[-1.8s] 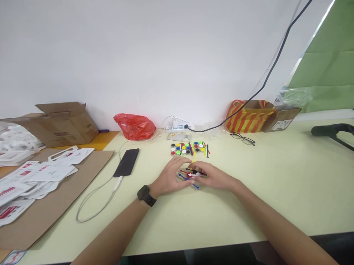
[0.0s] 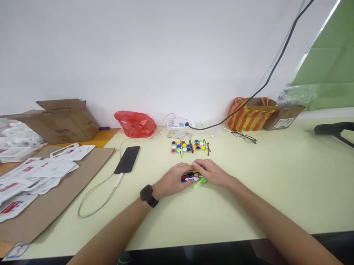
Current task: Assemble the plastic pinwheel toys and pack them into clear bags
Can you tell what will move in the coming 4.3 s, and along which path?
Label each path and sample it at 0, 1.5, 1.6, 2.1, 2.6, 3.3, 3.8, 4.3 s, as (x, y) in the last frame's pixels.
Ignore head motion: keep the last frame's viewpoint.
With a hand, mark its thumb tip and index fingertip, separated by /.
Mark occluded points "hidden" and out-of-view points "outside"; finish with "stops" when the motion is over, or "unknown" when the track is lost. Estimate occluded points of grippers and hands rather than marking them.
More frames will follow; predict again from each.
small clear plastic bag: (216, 130) (216, 130) (216, 130) (216, 128) (238, 120) (188, 121) (188, 145) (190, 141)
left hand: (195, 181)/(199, 172) (201, 194)/(199, 177) (201, 195)/(199, 177) (196, 179)/(197, 168) (184, 142)/(182, 130) (179, 121)/(179, 123) (192, 145)/(192, 145) (186, 125)/(186, 133)
right hand: (193, 166)/(195, 173) (215, 138)/(216, 136) (215, 138)/(216, 135) (220, 133)/(220, 133) (250, 111)/(250, 120) (193, 130)/(197, 134) (193, 144)/(197, 146) (195, 134)/(197, 135)

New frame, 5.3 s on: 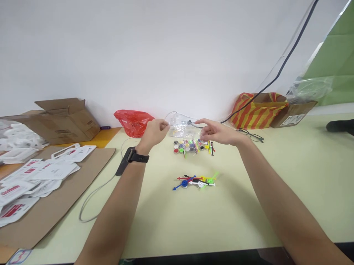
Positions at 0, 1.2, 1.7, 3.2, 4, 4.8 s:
small clear plastic bag: (184, 130) (208, 143) (195, 118) (201, 140) (194, 145) (191, 156)
left hand: (172, 125)/(171, 128) (205, 151)/(210, 151) (187, 116)/(188, 116) (198, 145)/(202, 146) (190, 160)/(200, 156) (187, 151)/(191, 153)
right hand: (202, 141)/(194, 127) (206, 138)/(199, 134) (220, 135)/(187, 121) (217, 152)/(187, 131) (202, 164)/(180, 137) (201, 141)/(191, 133)

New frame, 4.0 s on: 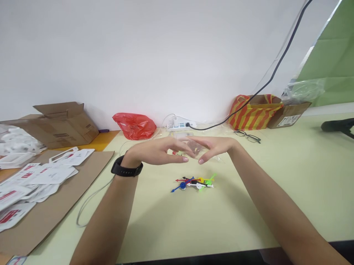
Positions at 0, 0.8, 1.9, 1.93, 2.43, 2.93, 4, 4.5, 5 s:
small clear plastic bag: (191, 147) (187, 157) (176, 120) (176, 121) (171, 129) (178, 130) (178, 149) (169, 144) (176, 144)
left hand: (187, 162)/(197, 158) (184, 153)/(188, 155) (145, 107)/(160, 108) (144, 107)/(160, 107) (146, 111)/(161, 111) (166, 119)/(181, 122) (177, 168)/(185, 149) (169, 160)/(170, 145) (176, 163)/(181, 142)
right hand: (199, 166)/(178, 139) (197, 143)/(188, 135) (186, 128)/(177, 124) (181, 133)/(173, 125) (163, 169)/(159, 131) (171, 170)/(170, 127) (198, 181)/(180, 157) (192, 186)/(194, 182) (190, 176)/(191, 177)

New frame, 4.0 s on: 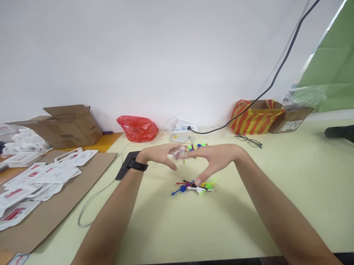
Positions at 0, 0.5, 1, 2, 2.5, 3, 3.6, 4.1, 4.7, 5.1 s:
blue plastic arrow spinner: (183, 188) (183, 188) (183, 183) (188, 149) (189, 151) (177, 160) (186, 151) (182, 162) (173, 155) (176, 161)
red plastic arrow spinner: (188, 183) (188, 183) (188, 181) (197, 172) (197, 172) (197, 172) (197, 172) (191, 172) (186, 172) (194, 162)
small clear plastic bag: (179, 152) (171, 146) (177, 147) (181, 148) (182, 148) (185, 147) (183, 139) (180, 149) (169, 143) (177, 146)
left hand: (178, 171)/(186, 152) (170, 163)/(172, 148) (177, 165)/(182, 145) (185, 164)/(189, 148) (188, 163)/(191, 147) (188, 156)/(193, 140) (191, 154)/(193, 147) (188, 164)/(185, 159) (180, 155)/(177, 149) (187, 159)/(185, 157)
right hand: (198, 184)/(181, 160) (192, 190)/(195, 186) (191, 180)/(191, 180) (196, 146)/(193, 148) (193, 146)/(191, 149) (198, 144)/(196, 144) (201, 138)/(204, 140) (196, 177)/(198, 175) (201, 174)/(199, 175) (202, 155)/(202, 155)

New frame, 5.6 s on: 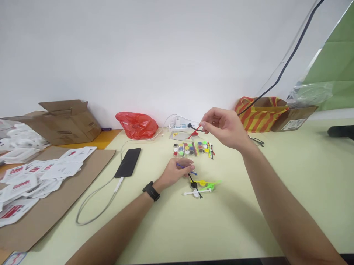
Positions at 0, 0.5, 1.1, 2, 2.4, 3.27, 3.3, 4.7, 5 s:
blue plastic arrow spinner: (186, 168) (187, 169) (180, 158) (181, 165) (181, 166) (185, 167) stops
red plastic arrow spinner: (195, 133) (196, 153) (177, 152) (177, 158) (177, 159) (182, 161) (182, 161) (183, 164) (184, 164)
black plastic arrow spinner: (194, 185) (194, 185) (194, 185) (196, 186) (186, 177) (196, 142) (195, 142) (193, 138) (193, 143)
small clear plastic bag: (186, 155) (186, 155) (176, 144) (178, 149) (178, 149) (184, 153) stops
left hand: (196, 167)/(194, 165) (197, 173)/(195, 164) (188, 158)/(185, 151) (190, 159)/(186, 155) (189, 159)/(187, 156) (196, 166)/(192, 161) (196, 166)/(192, 161) (198, 170)/(194, 161) (198, 169)/(194, 161)
right hand: (201, 126)/(203, 125) (197, 144)/(195, 147) (199, 146)/(200, 150) (202, 184)/(194, 190) (199, 184)/(193, 192) (199, 137)/(193, 138) (199, 137)/(193, 137) (197, 131)/(193, 137) (194, 136)/(190, 142)

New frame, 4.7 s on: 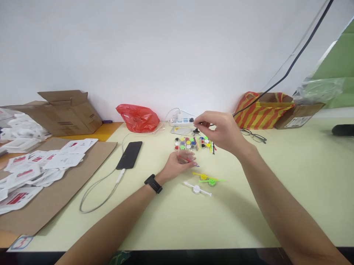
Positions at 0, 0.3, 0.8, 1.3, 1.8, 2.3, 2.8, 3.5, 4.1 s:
black plastic arrow spinner: (196, 131) (196, 137) (197, 157) stops
yellow plastic arrow spinner: (204, 177) (204, 177) (204, 177) (204, 177) (204, 177) (202, 172) (202, 128) (201, 142) (190, 151)
left hand: (199, 165)/(195, 156) (199, 164)/(195, 156) (199, 165)/(197, 155) (196, 162)/(194, 148) (196, 160)/(191, 149) (196, 160)/(192, 150) (196, 161)/(193, 153) (196, 162)/(194, 152) (198, 163)/(195, 157)
right hand: (201, 125)/(196, 130) (197, 130)/(193, 136) (191, 143)/(197, 150) (196, 148)/(196, 151) (214, 170)/(213, 170) (209, 173)/(210, 174) (207, 132)/(213, 139) (206, 140)/(219, 146) (194, 145)/(204, 152)

